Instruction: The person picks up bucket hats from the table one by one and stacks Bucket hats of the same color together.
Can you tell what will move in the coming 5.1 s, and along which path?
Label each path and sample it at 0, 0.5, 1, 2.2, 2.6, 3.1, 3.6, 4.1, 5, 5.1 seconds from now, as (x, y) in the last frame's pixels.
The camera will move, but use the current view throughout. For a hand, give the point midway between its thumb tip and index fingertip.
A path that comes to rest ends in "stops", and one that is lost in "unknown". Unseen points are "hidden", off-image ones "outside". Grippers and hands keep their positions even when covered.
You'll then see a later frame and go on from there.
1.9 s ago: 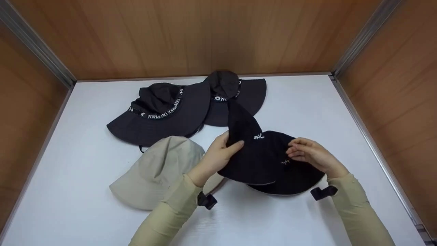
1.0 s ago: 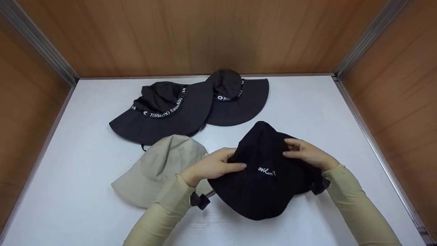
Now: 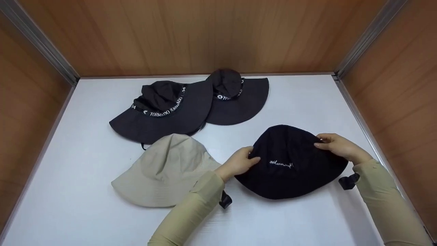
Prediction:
left hand: (257, 154) (255, 157) (253, 152) (235, 162) (218, 174) stops
right hand: (310, 145) (308, 147) (307, 144) (305, 147) (293, 144) (264, 109) (250, 112) (245, 115) (240, 111) (240, 111)

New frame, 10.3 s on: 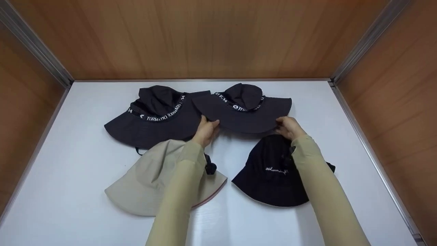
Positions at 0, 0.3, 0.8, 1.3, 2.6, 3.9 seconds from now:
left hand: (208, 118) (207, 121) (207, 123) (205, 134) (112, 138) unknown
right hand: (274, 119) (276, 119) (276, 117) (252, 155) (247, 168) unknown

